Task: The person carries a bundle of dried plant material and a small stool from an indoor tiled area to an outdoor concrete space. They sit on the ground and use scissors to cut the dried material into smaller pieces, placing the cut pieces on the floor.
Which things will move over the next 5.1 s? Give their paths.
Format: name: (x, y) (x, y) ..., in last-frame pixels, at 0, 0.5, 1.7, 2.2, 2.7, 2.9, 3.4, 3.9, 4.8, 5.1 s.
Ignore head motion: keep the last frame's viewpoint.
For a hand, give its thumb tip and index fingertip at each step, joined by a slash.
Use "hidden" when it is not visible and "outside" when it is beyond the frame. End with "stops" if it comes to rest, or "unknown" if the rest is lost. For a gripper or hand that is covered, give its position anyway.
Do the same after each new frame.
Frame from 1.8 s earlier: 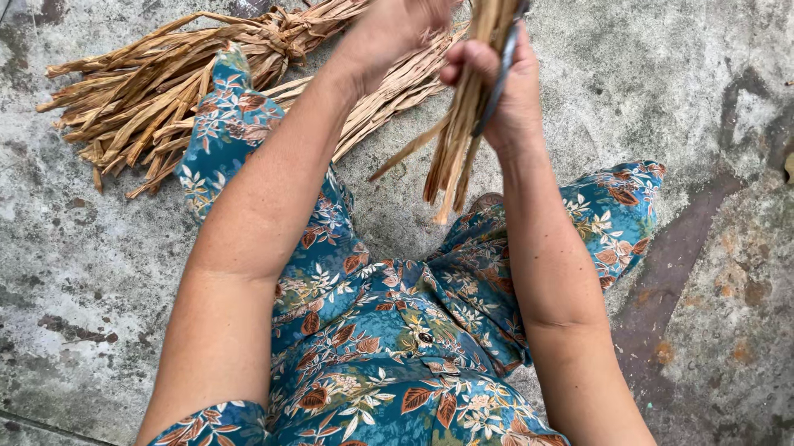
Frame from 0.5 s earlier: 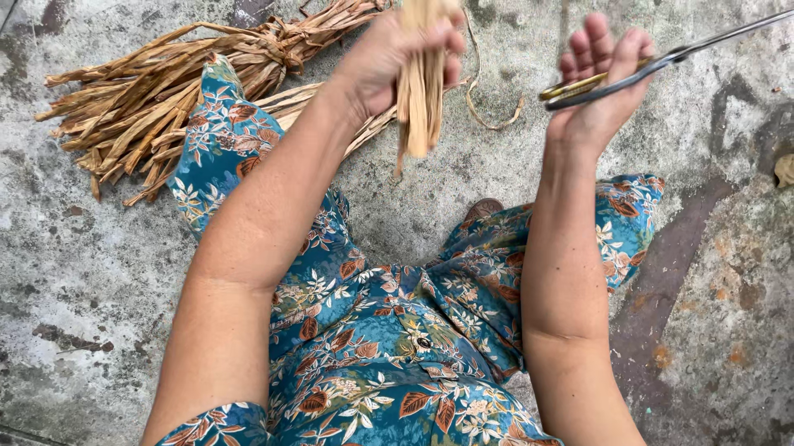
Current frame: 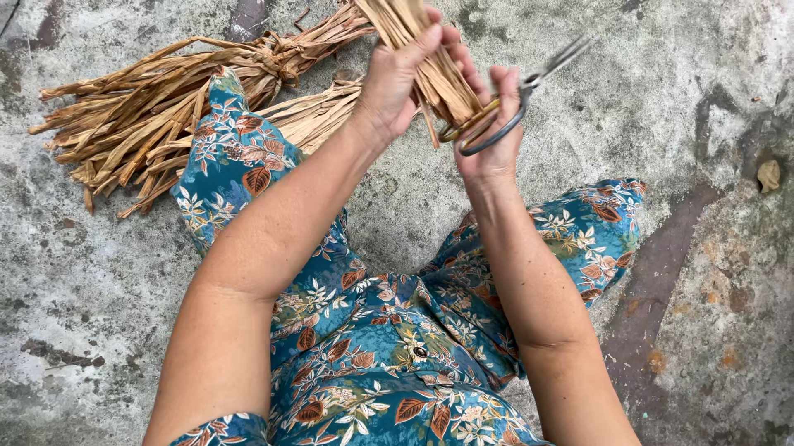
metal scissors: (524, 89) (460, 84) (450, 95) (408, 161) (446, 181) (530, 137) (567, 72) (586, 84) (566, 112) (555, 117)
bunch of dried stalks: (416, 50) (405, 37) (398, 28) (349, 9) outside outside (434, 52) (426, 48) (421, 62) (423, 71)
left hand: (435, 33)/(439, 19) (427, 30)/(429, 17) (416, 33)/(436, 48) outside outside outside (454, 62)/(453, 68) (442, 57)/(443, 67) (435, 74)/(440, 84) (438, 85)/(444, 92)
right hand: (517, 74)/(495, 72) (426, 104)/(458, 83) (416, 110)/(435, 94) (403, 183)/(414, 173) (441, 201)/(442, 188) (502, 140)/(515, 113) (526, 110)/(552, 70) (543, 114)/(562, 84) (531, 151)/(547, 108) (523, 152)/(543, 107)

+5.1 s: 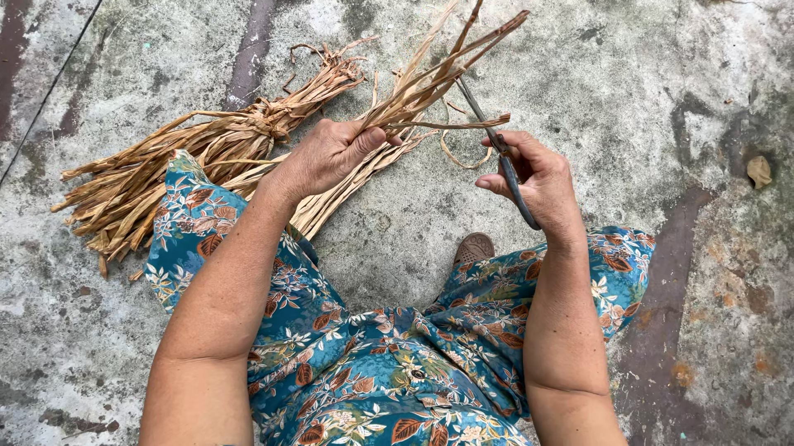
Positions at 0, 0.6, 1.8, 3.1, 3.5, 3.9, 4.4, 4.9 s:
metal scissors: (499, 149) (493, 149) (488, 152) (538, 135) (547, 129) (569, 126) (489, 152) (497, 137)
bunch of dried stalks: (370, 124) (368, 125) (361, 130) (365, 143) (386, 164) (384, 166) (317, 126) (339, 138)
left hand: (382, 135)/(396, 139) (380, 137)/(391, 141) (378, 136)/(388, 138) (381, 154)/(384, 152) (386, 178)/(396, 177) (379, 175)/(392, 188) (304, 111)/(346, 139) (335, 123)/(375, 152)
right hand: (475, 184)/(488, 141) (470, 183)/(483, 147) (465, 189)/(482, 152) (503, 155)/(515, 139) (524, 141)/(529, 119) (547, 133)/(547, 123) (475, 165)/(471, 151) (481, 146)/(476, 141)

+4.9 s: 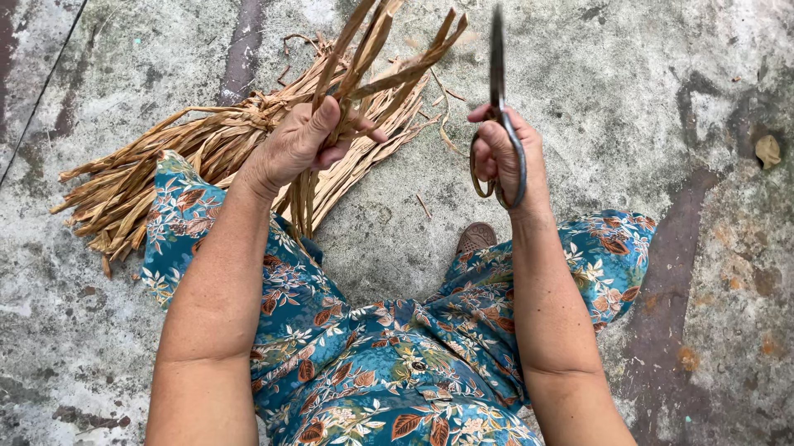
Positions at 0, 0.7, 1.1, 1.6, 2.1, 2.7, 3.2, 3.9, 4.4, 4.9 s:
metal scissors: (498, 114) (402, 158) (513, 116) (736, 129) outside (780, 167) (696, 135) (676, 79) (673, 83) (668, 83)
bunch of dried stalks: (333, 111) (356, 126) (469, 152) (549, 102) (555, 137) (541, 138) stops
bunch of dried stalks: hidden hidden hidden hidden hidden hidden hidden (344, 115) (359, 111) (378, 108)
left hand: (329, 102)/(372, 132) (361, 69)/(394, 84) (475, 185)/(459, 107) (533, 141)/(536, 128) (524, 199)/(511, 200) (493, 217)/(486, 200) (343, 209)/(325, 190) (351, 135)/(346, 132) (391, 117)/(385, 110) (401, 103)/(403, 100)
right hand: (481, 124)/(476, 119) (366, 190)/(384, 152) (461, 118)/(482, 92) (722, 112)/(731, 99) (769, 186)/(753, 173) (775, 181)/(752, 169) (720, 132)/(700, 121) (670, 86)/(655, 80) (665, 84)/(653, 75) (650, 85)/(645, 75)

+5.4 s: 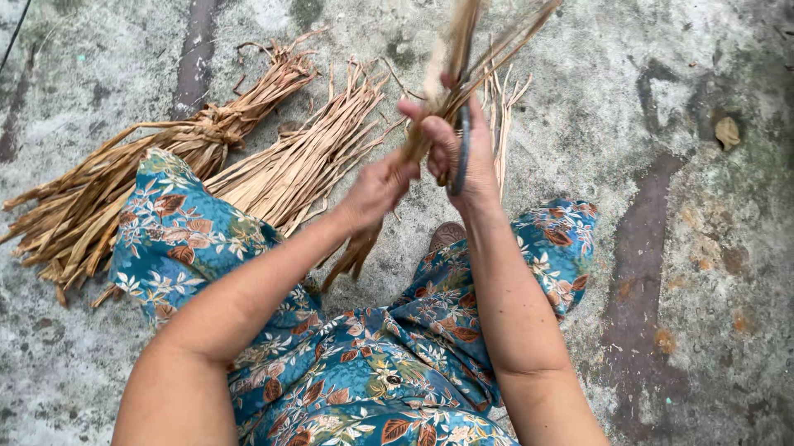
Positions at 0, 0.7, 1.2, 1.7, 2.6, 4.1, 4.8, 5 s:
metal scissors: (462, 99) (400, 129) (449, 98) (417, 127) (430, 123) (466, 112) (497, 98) (501, 96)
bunch of dried stalks: (407, 155) (374, 134) (316, 104) (340, 99) (354, 114) (332, 103) (328, 96) (325, 95)
left hand: (413, 165)/(422, 171) (397, 126)/(392, 126) (311, 75)/(346, 86) (338, 102)/(361, 106) (363, 124)/(364, 111) (337, 107)/(344, 101) (332, 99)/(344, 102) (328, 99)/(343, 98)
right hand: (426, 115)/(446, 80) (360, 171)/(376, 149) (419, 136)/(438, 89) (399, 170)/(420, 112) (410, 163)/(419, 122) (436, 140)/(447, 119) (465, 118)/(477, 103) (470, 117)/(480, 101)

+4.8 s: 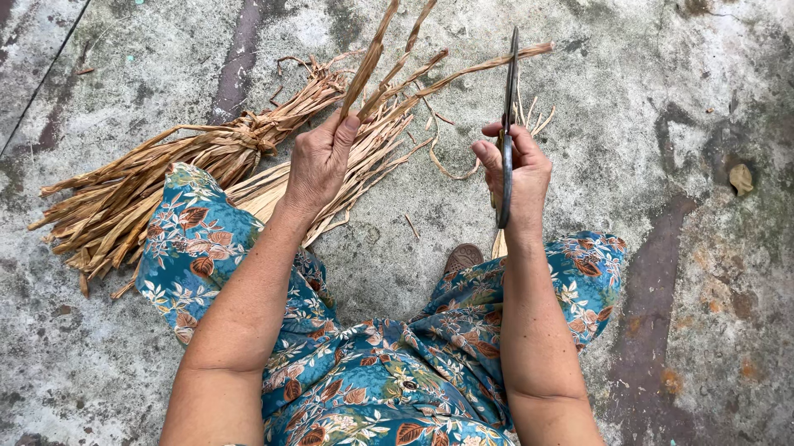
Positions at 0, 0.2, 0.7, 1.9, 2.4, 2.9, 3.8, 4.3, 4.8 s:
metal scissors: (507, 126) (511, 125) (495, 129) (515, 124) (452, 143) (430, 172) (726, 244) (743, 265) (710, 244)
bunch of dried stalks: (350, 114) (347, 112) (364, 130) (381, 143) (337, 120) (413, 159) (482, 172) (488, 220) hidden
left hand: (354, 117)/(364, 120) (350, 116)/(363, 116) (371, 136)/(383, 141) (387, 156)/(384, 153) (361, 120)/(371, 133) (400, 158)/(387, 95) (499, 168)/(495, 177) (494, 266)/(475, 245) (436, 228)/(437, 214)
right hand: (476, 143)/(488, 129) (480, 142)/(491, 128) (465, 151)/(477, 125) (486, 145)/(495, 129) (410, 177)/(427, 146) (391, 191)/(412, 170) (705, 252)/(689, 234) (731, 286)/(705, 262) (725, 257)/(694, 239)

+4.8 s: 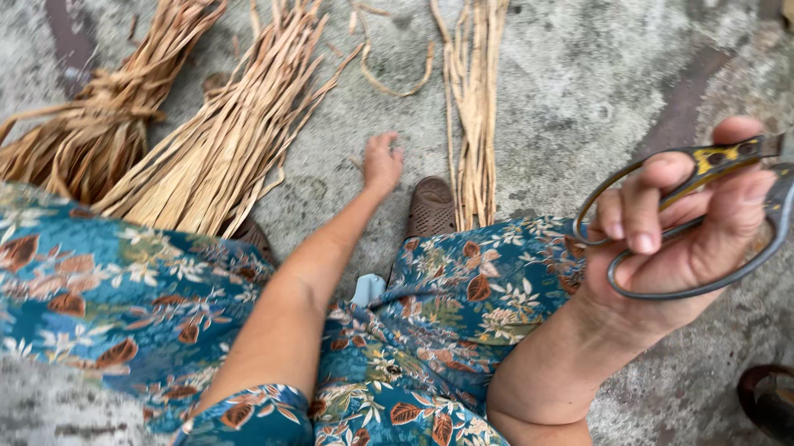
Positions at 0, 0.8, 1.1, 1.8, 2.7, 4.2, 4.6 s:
metal scissors: (744, 173) (650, 44) outside outside (434, 12) (393, 43) (407, 34)
bunch of dried stalks: hidden hidden hidden (165, 69) (226, 95) (223, 87) (220, 82)
left hand: (400, 148)/(398, 131) (240, 172)/(222, 160) (242, 168)/(226, 156) (186, 57)/(178, 38) (220, 79)/(275, 75) (227, 104)/(242, 84) (227, 111)/(235, 85)
right hand: (765, 194)/(719, 166) (656, 64)/(616, 57) (630, 28)/(591, 27) outside/(590, 5) (371, 43)/(406, 12) (353, 121)/(381, 12) (368, 99)/(387, 27)

